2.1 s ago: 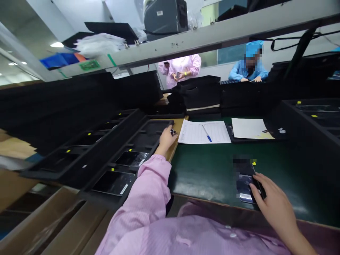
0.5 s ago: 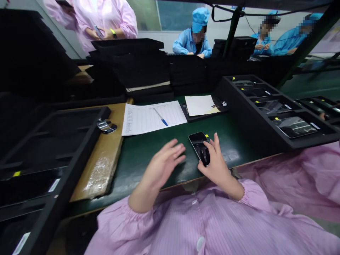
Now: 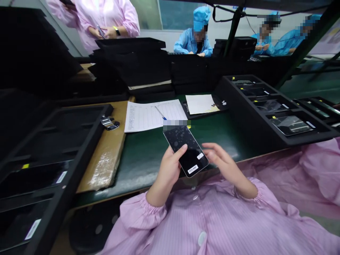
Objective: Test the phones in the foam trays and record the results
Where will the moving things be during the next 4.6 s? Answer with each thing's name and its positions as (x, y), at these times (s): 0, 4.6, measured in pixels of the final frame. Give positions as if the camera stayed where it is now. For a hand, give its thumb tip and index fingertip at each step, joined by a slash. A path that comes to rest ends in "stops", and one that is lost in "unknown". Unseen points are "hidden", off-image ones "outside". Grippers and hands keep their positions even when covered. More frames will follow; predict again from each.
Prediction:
left hand: (189, 146)/(184, 142) (237, 161)/(233, 168)
right hand: (206, 154)/(202, 148) (307, 117)/(316, 118)

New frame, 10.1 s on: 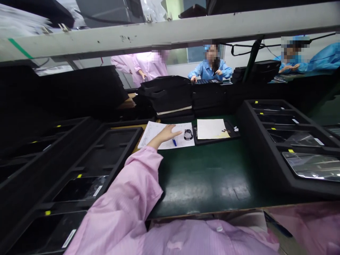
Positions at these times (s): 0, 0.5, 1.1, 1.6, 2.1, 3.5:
small curled strip of stickers: (188, 134) (190, 133) (194, 127) (194, 130) (206, 125) (209, 127)
pale yellow sticker sheet: (212, 129) (212, 129) (212, 129) (215, 125) (223, 123) (181, 127)
blue ballpoint pen: (174, 141) (174, 141) (174, 141) (174, 141) (174, 141) (149, 121)
left hand: (181, 133)/(177, 129) (195, 134)/(185, 128) (195, 121)/(194, 124) (192, 122)/(196, 126) (210, 122)/(208, 121) (160, 122)/(156, 121)

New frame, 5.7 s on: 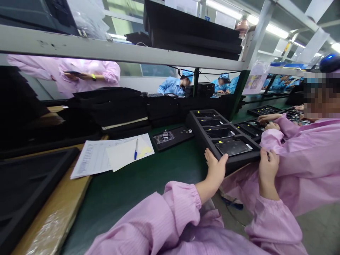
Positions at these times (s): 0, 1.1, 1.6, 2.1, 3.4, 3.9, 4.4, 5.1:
black foam tray of phones: (220, 133) (150, 198) (160, 190) (159, 186) (158, 190) stops
smartphone with yellow tab: (234, 147) (82, 227) (108, 204) (110, 203) (103, 210) stops
left hand: (224, 154)/(206, 147) (60, 232)/(61, 225) unknown

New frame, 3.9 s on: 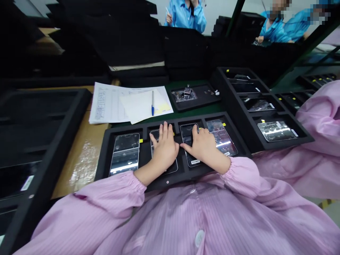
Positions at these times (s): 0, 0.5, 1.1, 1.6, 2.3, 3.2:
left hand: (174, 142)/(171, 126) (173, 159)/(170, 144) (130, 155)/(124, 139) (108, 156)/(110, 139) (126, 153)/(133, 143) (123, 164)/(129, 150)
right hand: (180, 144)/(195, 126) (198, 160)/(201, 138) (219, 142)/(222, 126) (224, 133)/(217, 126) (174, 145)/(165, 136) (174, 158)/(164, 151)

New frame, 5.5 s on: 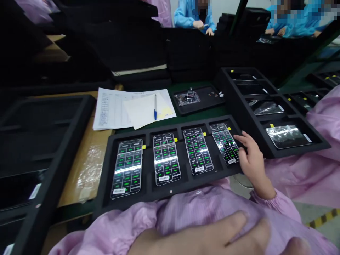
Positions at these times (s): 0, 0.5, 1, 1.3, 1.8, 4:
right hand: (241, 149)/(233, 138) (225, 146)/(217, 139) (180, 161)/(170, 154) (188, 159)/(179, 156) (227, 129)/(221, 126) (193, 139)/(198, 137)

